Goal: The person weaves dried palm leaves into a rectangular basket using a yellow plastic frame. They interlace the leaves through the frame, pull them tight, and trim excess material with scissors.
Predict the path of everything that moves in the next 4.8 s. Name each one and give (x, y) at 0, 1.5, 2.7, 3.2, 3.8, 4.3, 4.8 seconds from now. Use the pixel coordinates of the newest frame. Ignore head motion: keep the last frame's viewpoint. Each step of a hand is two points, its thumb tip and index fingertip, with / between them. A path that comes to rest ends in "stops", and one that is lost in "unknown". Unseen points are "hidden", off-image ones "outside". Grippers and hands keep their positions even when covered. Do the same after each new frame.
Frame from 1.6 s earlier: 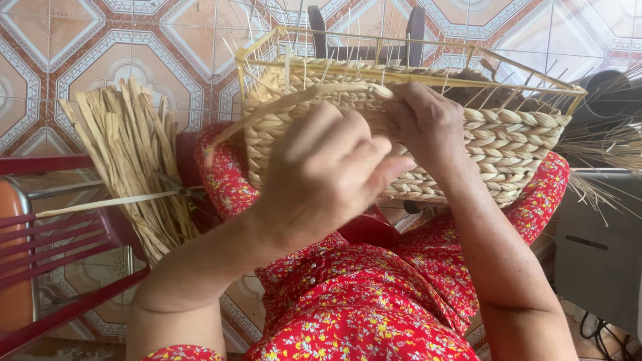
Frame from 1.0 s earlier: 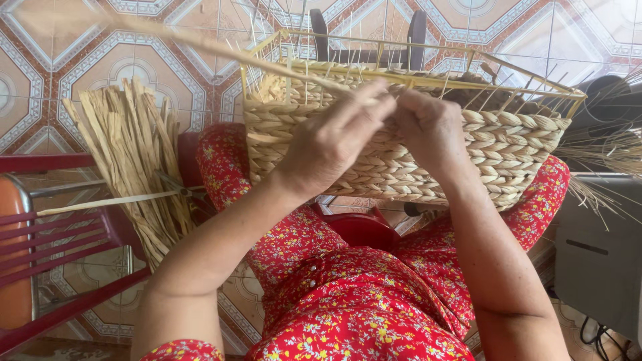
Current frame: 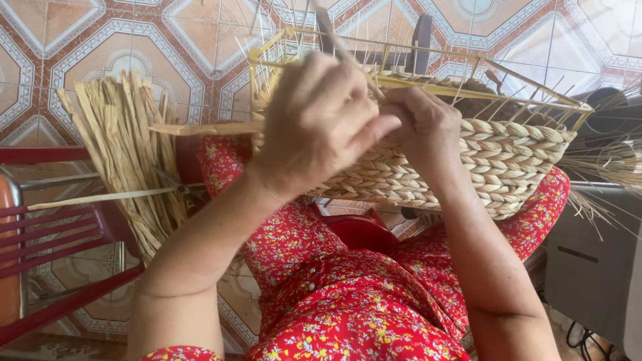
dried palm leaf strip: (221, 128) (278, 154) (339, 133) stops
short dried palm leaf strip: (339, 47) (347, 98) (325, 99) (325, 99) (325, 99) hidden hidden
long dried palm leaf strip: hidden hidden hidden (114, 130) (257, 151) (255, 143) (252, 136)
left hand: (387, 126)/(361, 113) (380, 120)/(372, 118) (126, 163)/(127, 165) (110, 154)/(110, 149) (239, 149)/(234, 138) (379, 183)/(393, 140) (382, 138)/(385, 130)
right hand: (384, 109)/(389, 100) (395, 97)/(399, 100) (444, 145)/(442, 143) (441, 154)/(438, 154) (394, 190)/(404, 149) (386, 166)/(397, 158) (415, 122)/(417, 113)

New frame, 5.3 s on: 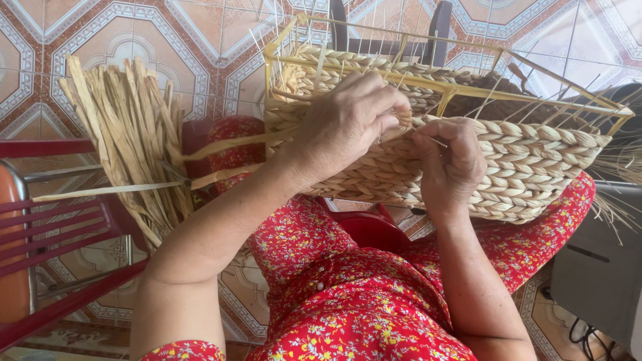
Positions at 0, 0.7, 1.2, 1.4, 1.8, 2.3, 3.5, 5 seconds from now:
dried palm leaf strip: (236, 171) (243, 179) (240, 183) (245, 182) (203, 33) (265, 66) (348, 113) (366, 46)
long dried palm leaf strip: (251, 140) (259, 162) (255, 164) (254, 164) (318, 136) (321, 176) (302, 180) (278, 24)
left hand: (399, 124)/(399, 114) (398, 109)/(389, 107) (389, 135)/(388, 107) (367, 112)/(376, 104) (361, 103)/(344, 86) (381, 90)/(381, 101) (332, 114)/(323, 125) (365, 100)/(365, 103)
right hand: (418, 131)/(427, 133) (407, 136)/(416, 132) (415, 83)/(419, 86) (414, 84)/(416, 87) (379, 105)/(385, 96) (403, 94)/(408, 91) (392, 94)/(397, 93) (380, 93)/(388, 86)

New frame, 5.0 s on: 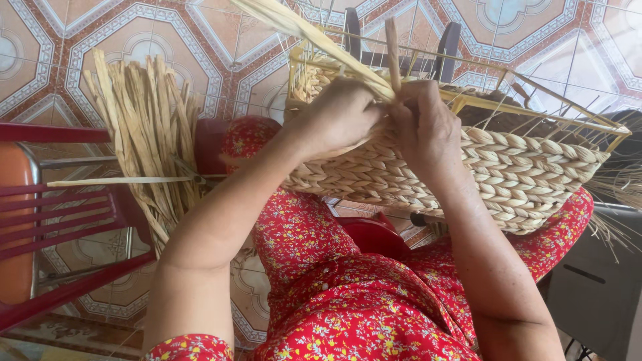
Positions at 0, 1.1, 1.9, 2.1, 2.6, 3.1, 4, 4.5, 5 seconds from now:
dried palm leaf strip: (393, 58) (242, 162) (329, 49) (330, 70) (333, 117) (248, 107) (301, 125) (330, 135) hidden
long dried palm leaf strip: (306, 32) (231, 141) (228, 128) (287, 73) (320, 141) (231, 140) (326, 11) (223, 83) (230, 113)
left hand: (380, 110)/(380, 113) (346, 125)/(358, 108) (355, 98)/(354, 104) (368, 113)/(362, 119) (322, 113)/(303, 117) (328, 109)/(331, 97) (352, 104)/(350, 107) (325, 115)/(314, 102) (317, 123)/(319, 111)
right hand: (398, 104)/(406, 97) (398, 101)/(400, 98) (382, 107)/(384, 99) (381, 100)/(378, 96) (368, 104)/(372, 100) (373, 98)/(380, 94) (369, 100)/(373, 93) (355, 106)/(356, 101) (357, 95)/(362, 88)

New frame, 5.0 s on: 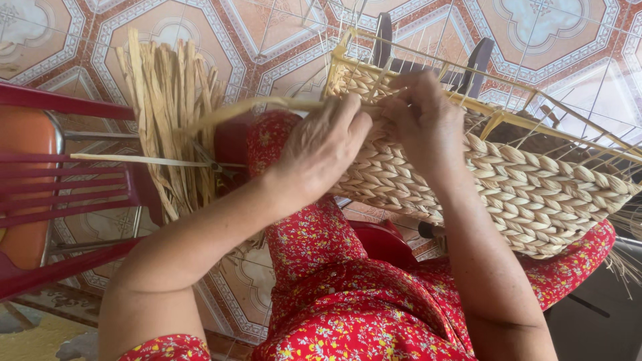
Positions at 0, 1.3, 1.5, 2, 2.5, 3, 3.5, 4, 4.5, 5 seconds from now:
dried palm leaf strip: hidden (291, 77) (331, 104) hidden hidden hidden hidden (305, 60) (350, 50) (346, 63)
long dried palm leaf strip: (266, 101) (345, 126) (327, 132) (224, 120) (352, 28) (238, 75) (222, 114) (186, 55) (249, 163) (289, 166)
left hand: (351, 121)/(356, 110) (342, 102)/(326, 85) (315, 98)/(305, 89) (349, 95)/(346, 97) (352, 91)/(352, 90) (328, 97)/(312, 68) (324, 120)/(326, 97) (331, 102)/(319, 86) (324, 91)/(333, 87) (322, 76)/(334, 84)
right hand: (395, 97)/(401, 91) (379, 104)/(379, 98) (381, 95)/(387, 92) (364, 108)/(363, 95) (371, 93)/(374, 85) (357, 104)/(357, 91) (362, 88)/(371, 78) (341, 84)/(345, 77) (348, 96)/(344, 81) (351, 96)/(344, 81)

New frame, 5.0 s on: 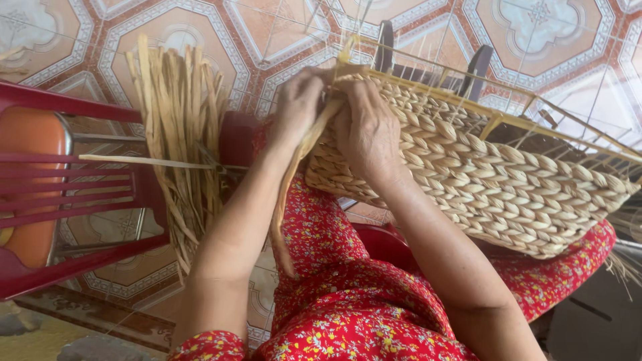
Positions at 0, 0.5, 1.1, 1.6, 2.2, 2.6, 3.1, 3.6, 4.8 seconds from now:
woven rectangular basket with yellow frame: (466, 155) (468, 160) (467, 161) (477, 155) (428, 147) (463, 186) (463, 189) (466, 192) (474, 198)
dried palm leaf strip: (346, 71) (312, 98) hidden hidden (477, 200) (545, 266) (540, 273) (537, 274) hidden
long dried palm leaf strip: (291, 170) (262, 176) (315, 96) (324, 97) (358, 103) (504, 311) (469, 300) outside (402, 191)
left hand: (323, 84)/(334, 92) (283, 86)/(280, 81) (327, 103)/(320, 99) (323, 80)/(323, 87) (316, 54)/(290, 28) (356, 174)/(346, 149) (357, 197)/(333, 166) (561, 247)/(573, 223) (544, 246)/(545, 233)
right hand: (351, 103)/(344, 88) (354, 98)/(347, 88) (354, 99)/(350, 90) (336, 82)/(345, 81) (615, 182)/outside (605, 230)/(611, 228) (573, 239)/(593, 233) (591, 236)/(609, 230) (586, 257)/(606, 242)

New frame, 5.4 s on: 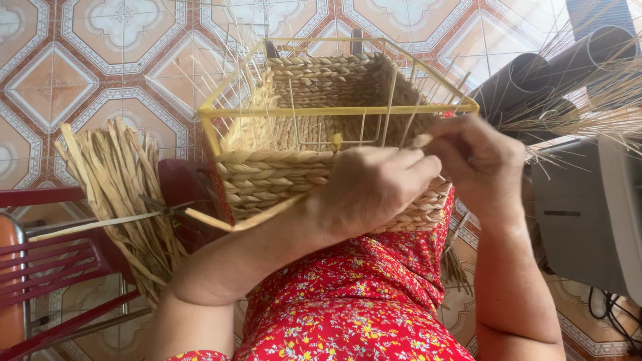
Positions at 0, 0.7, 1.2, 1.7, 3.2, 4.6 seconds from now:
long dried palm leaf strip: (266, 215) (318, 198) hidden hidden (223, 221) hidden
long dried palm leaf strip: hidden hidden hidden (90, 178) (250, 184) (263, 219)
left hand: (435, 163)/(425, 168) (267, 167)/(269, 150) (107, 206)/(110, 200) (121, 208)/(119, 206) (392, 211)/(398, 157) (403, 174)/(410, 146)
right hand: (433, 139)/(436, 130) (450, 159)/(458, 135) unknown

